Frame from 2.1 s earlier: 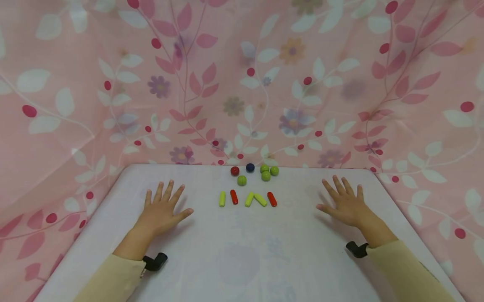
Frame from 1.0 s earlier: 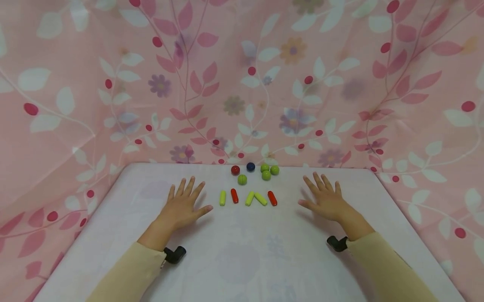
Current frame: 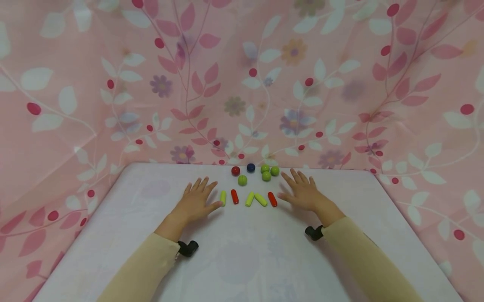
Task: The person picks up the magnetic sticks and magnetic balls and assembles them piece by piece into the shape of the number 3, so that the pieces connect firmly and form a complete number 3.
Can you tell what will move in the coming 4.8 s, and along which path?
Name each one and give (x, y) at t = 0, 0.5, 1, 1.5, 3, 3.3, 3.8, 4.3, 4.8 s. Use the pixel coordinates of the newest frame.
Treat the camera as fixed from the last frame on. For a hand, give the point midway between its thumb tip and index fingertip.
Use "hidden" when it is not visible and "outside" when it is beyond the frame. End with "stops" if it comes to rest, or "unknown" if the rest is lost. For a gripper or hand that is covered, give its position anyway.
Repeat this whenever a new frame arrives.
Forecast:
yellow-green magnetic stick: (223, 198) (223, 198) (223, 198) (223, 197) (226, 202) (229, 205) (234, 214) (241, 217) (248, 220)
green magnetic ball: (266, 176) (266, 176) (266, 176) (266, 176) (268, 183) (269, 188) (269, 201) (267, 212) (266, 221)
left hand: (217, 193) (221, 192) (222, 193) (223, 196) (222, 204) (225, 207) (231, 215) (238, 219) (244, 222)
right hand: (279, 184) (272, 179) (271, 175) (268, 174) (266, 183) (266, 189) (267, 202) (266, 214) (265, 221)

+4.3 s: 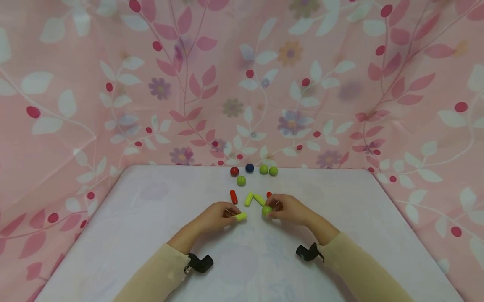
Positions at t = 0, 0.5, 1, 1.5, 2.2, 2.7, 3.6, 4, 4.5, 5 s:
yellow-green magnetic stick: (240, 217) (247, 220) (251, 225) (253, 227) stops
green magnetic ball: (266, 211) (265, 221) (264, 224) (265, 227) stops
left hand: (237, 219) (243, 222) (247, 226) (249, 229) (250, 230) (249, 231) (247, 219) (243, 197) (242, 180) (242, 179)
right hand: (265, 213) (264, 221) (262, 225) (263, 228) stops

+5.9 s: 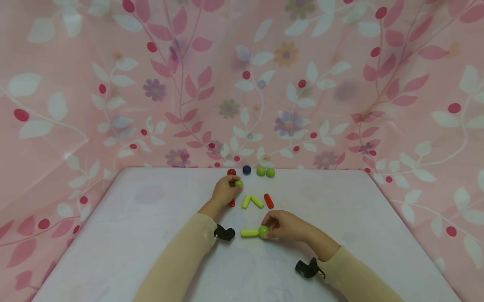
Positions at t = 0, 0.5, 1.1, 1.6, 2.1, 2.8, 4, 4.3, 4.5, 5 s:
green magnetic ball: (238, 185) (238, 188) (240, 202) (235, 215) (234, 226) (234, 232) stops
left hand: (239, 183) (238, 187) (241, 201) (235, 216) (234, 227) (235, 233) stops

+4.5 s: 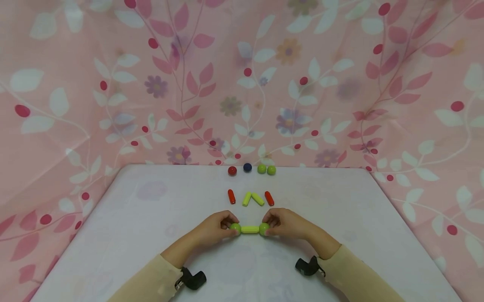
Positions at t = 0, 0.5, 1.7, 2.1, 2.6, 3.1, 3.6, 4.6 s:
red magnetic stick: (269, 198) (269, 198) (269, 198) (269, 198) (270, 200) (272, 204) (270, 209) (266, 213)
right hand: (263, 230) (265, 224) (268, 196) (266, 196) (268, 200) (270, 203) (268, 207) (263, 211)

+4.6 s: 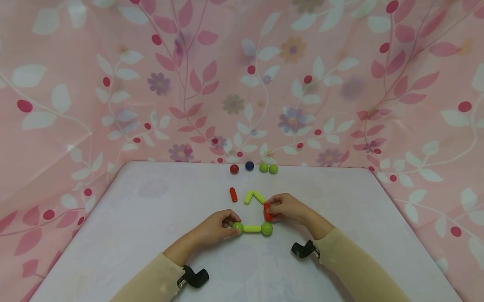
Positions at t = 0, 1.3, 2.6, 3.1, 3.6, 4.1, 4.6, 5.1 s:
green magnetic ball: (273, 169) (273, 169) (273, 169) (273, 169) (273, 169) (273, 169) (274, 173) (271, 185)
right hand: (264, 210) (264, 212) (275, 181) (275, 172) (276, 167) (272, 167) (272, 172) (268, 184)

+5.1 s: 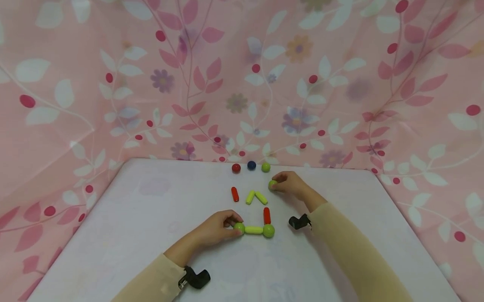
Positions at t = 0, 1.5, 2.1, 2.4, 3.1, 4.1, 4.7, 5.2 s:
green magnetic ball: (273, 185) (267, 200) stops
right hand: (270, 184) (264, 199) (263, 200) (263, 200) (263, 202) (262, 202) (262, 197) (259, 194)

